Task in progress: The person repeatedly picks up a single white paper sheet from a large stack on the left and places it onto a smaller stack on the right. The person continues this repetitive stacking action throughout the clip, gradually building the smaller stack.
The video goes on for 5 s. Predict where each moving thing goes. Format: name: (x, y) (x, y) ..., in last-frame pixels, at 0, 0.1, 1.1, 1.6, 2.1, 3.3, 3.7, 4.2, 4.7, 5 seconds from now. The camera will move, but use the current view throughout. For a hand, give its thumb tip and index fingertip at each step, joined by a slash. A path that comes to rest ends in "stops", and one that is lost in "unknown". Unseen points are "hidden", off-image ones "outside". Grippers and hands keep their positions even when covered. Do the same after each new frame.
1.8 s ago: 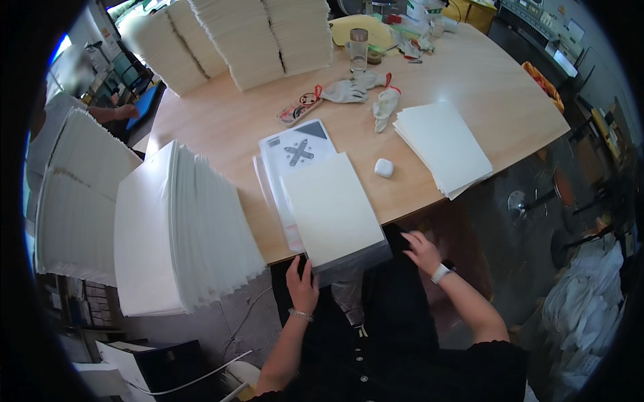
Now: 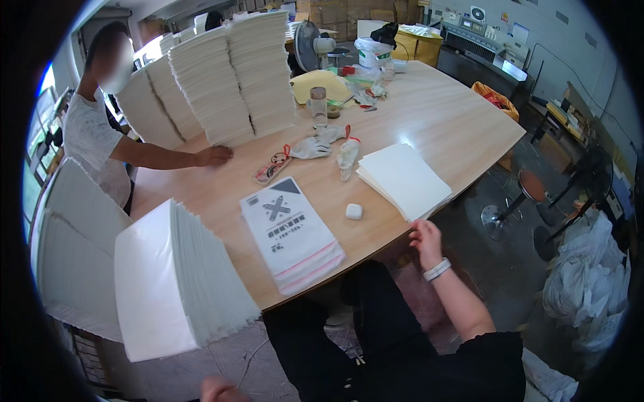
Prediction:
white paper sheet: (406, 181) (406, 181) (350, 280) (349, 261) (355, 281) (308, 247) (305, 250) (304, 253) (280, 255) (132, 259)
clear plastic bag: (292, 233) (292, 233) (281, 225) (274, 224) (287, 237) (309, 250) (308, 255) (305, 252) (279, 256) (132, 260)
left hand: (212, 388)/(203, 379) (246, 369)/(238, 360) (279, 259)/(280, 254) (282, 256)/(283, 254) (343, 280)/(338, 271) (306, 310)/(319, 307) (300, 315)/(293, 306) (294, 298)/(294, 306) (276, 310)/(269, 304) (111, 337)/(101, 319)
right hand: (414, 222)/(408, 222) (427, 216)/(422, 216) (399, 261)/(391, 260) (391, 275)/(387, 270) (393, 305)/(389, 301) (319, 309)/(321, 308) (407, 276)/(401, 269) (352, 263)/(357, 265) (334, 282)/(327, 271) (199, 299)/(187, 288)

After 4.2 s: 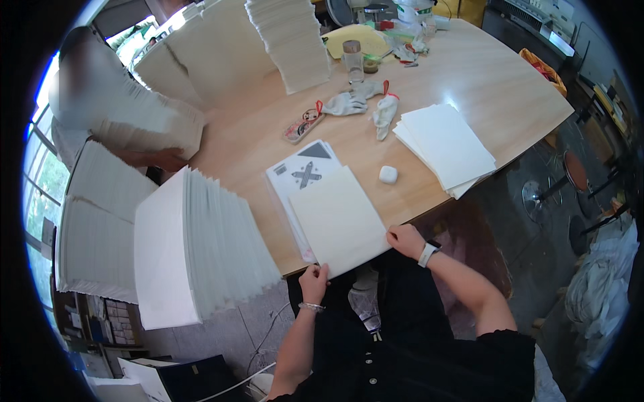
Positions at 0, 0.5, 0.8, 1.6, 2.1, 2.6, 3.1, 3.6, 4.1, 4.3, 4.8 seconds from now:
white paper sheet: (339, 221) (309, 226) (154, 236) (165, 255) stops
clear plastic bag: (339, 221) (309, 226) (154, 236) (165, 255) stops
white paper sheet: (448, 147) (448, 147) (448, 147) (448, 143) (454, 143) (384, 242) (388, 247) (367, 259) (372, 259) (351, 229) (339, 218)
clear plastic bag: hidden hidden (315, 203) (315, 203) (317, 196) (314, 191) (317, 198) (329, 209) (331, 208) (351, 220) (341, 223)
left hand: (324, 267)/(323, 275) (297, 287)/(291, 280) (134, 311)/(126, 294) (313, 282)/(309, 271) (318, 223)/(318, 222) (306, 228)/(303, 225) (353, 240)/(338, 229) (375, 261)/(374, 252) (378, 273)/(378, 264) (380, 277)/(380, 268) (339, 283)/(351, 282)
right hand: (388, 236)/(393, 239) (365, 258)/(358, 245) (215, 277)/(205, 264) (457, 184)/(451, 184) (474, 186)/(472, 178) (423, 276)/(418, 268) (418, 288)/(417, 279) (395, 300)/(392, 299) (404, 290)/(407, 283) (381, 267)/(379, 262) (347, 285)/(348, 280)

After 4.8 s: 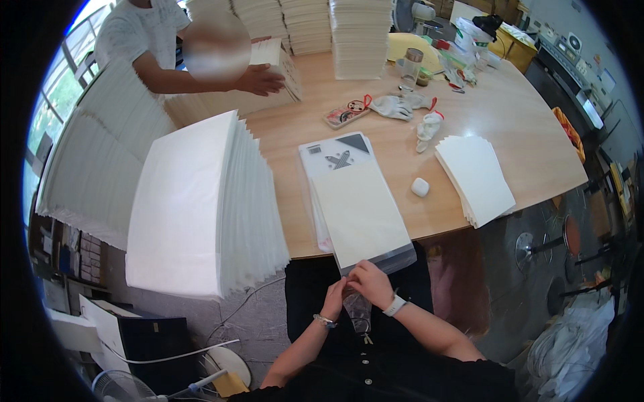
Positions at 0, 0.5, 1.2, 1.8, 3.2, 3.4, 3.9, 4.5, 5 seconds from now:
white paper sheet: (361, 213) (360, 213) (352, 222) (191, 169) (180, 202) stops
clear plastic bag: (363, 219) (362, 220) (354, 222) (189, 170) (180, 202) stops
white paper sheet: (477, 179) (477, 179) (477, 179) (477, 179) (450, 208) (397, 253) (405, 244) (373, 214) (364, 213)
clear plastic bag: hidden hidden hidden (362, 201) (349, 186) (349, 186) (349, 182) (372, 219) (367, 218)
left hand: (343, 278)/(353, 279) (327, 276)/(330, 272) (322, 260)/(326, 264) (140, 276)/(130, 250) (330, 212)/(331, 209) (325, 209)/(325, 202) (355, 228)/(344, 215) (381, 274)/(382, 266) (345, 276)/(356, 276)
right hand: (352, 282)/(355, 277) (451, 271)/(448, 269) (397, 245)/(403, 247) (284, 243)/(269, 217) (488, 238)/(485, 227) (442, 268)/(438, 261) (433, 282)/(435, 274) (394, 263)/(388, 260) (354, 281)/(355, 277)

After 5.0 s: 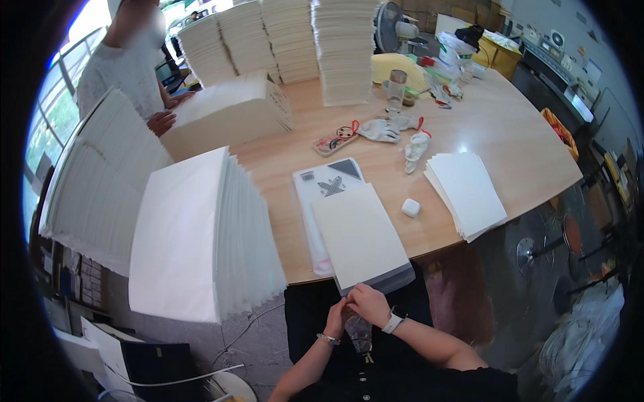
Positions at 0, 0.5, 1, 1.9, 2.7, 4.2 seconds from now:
white paper sheet: (359, 236) (360, 238) (358, 239) (180, 206) (178, 234) (178, 234)
clear plastic bag: (361, 241) (365, 242) (364, 238) (177, 210) (178, 234) (178, 234)
white paper sheet: (468, 193) (468, 193) (468, 193) (468, 193) (468, 193) (402, 273)
left hand: (343, 299)/(354, 298) (331, 300)/(333, 296) (334, 290)/(330, 292) (136, 292)/(133, 270) (324, 300)/(319, 288) (354, 261)/(338, 244)
right hand: (352, 302)/(353, 299) (455, 291)/(454, 288) (403, 269)/(404, 269) (262, 270)/(249, 255) (486, 232)/(481, 233) (434, 304)/(432, 297)

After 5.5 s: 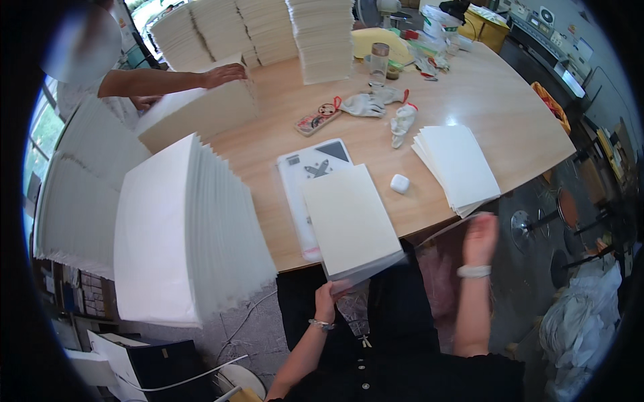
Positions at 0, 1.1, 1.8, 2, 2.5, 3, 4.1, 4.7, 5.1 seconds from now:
white paper sheet: (351, 219) (357, 222) (158, 228) stops
clear plastic bag: (353, 225) (358, 222) (158, 228) stops
white paper sheet: (458, 167) (458, 167) (458, 167) (458, 167) (465, 166) (452, 191) (385, 266) (359, 215) (354, 219)
clear plastic bag: hidden hidden (338, 197) (338, 197) (338, 197) (334, 191) (338, 198) (360, 223) (355, 225)
left hand: (334, 281)/(345, 280) (329, 255)/(330, 254) (119, 285)/(109, 266) (132, 331)/(122, 315) (321, 263)/(321, 252) (319, 221)/(319, 217) (378, 270)/(375, 256) (342, 277)/(349, 275) (333, 279)/(347, 278)
right hand: (481, 233)/(480, 234) (395, 247)/(394, 239) (228, 253)/(210, 235) (397, 213)/(389, 209) (481, 202)/(476, 205) (480, 227)/(479, 217) (409, 305)/(408, 300) (360, 280)/(361, 277) (437, 246)/(434, 248)

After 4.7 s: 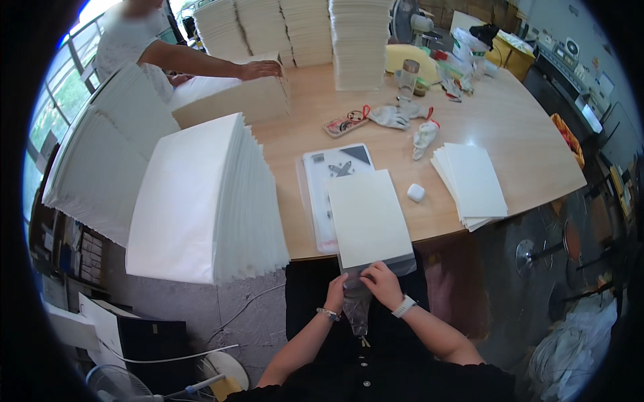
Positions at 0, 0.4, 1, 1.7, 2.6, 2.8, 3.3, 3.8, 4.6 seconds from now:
white paper sheet: (369, 218) (364, 221) (368, 221) (370, 219) (298, 158) (177, 182) (186, 194) stops
clear plastic bag: (370, 224) (365, 226) (368, 223) (370, 219) (298, 158) (176, 182) (186, 194) stops
clear plastic bag: hidden hidden hidden hidden hidden (341, 200) (341, 200) (354, 194) (351, 194)
left hand: (346, 276)/(352, 276) (338, 277)/(351, 278) (349, 276)/(346, 273) (342, 246)/(334, 253) (233, 274)/(222, 247) (131, 248)/(124, 232) (436, 244)/(436, 240) (350, 225)/(352, 215) (328, 222)/(333, 217)
right hand: (364, 279)/(365, 276) (440, 253)/(437, 255) (411, 258)/(412, 255) (320, 341)/(310, 320) (351, 242)/(346, 217) (233, 217)/(225, 213) (407, 228)/(398, 228) (492, 229)/(488, 228) (503, 221)/(503, 214)

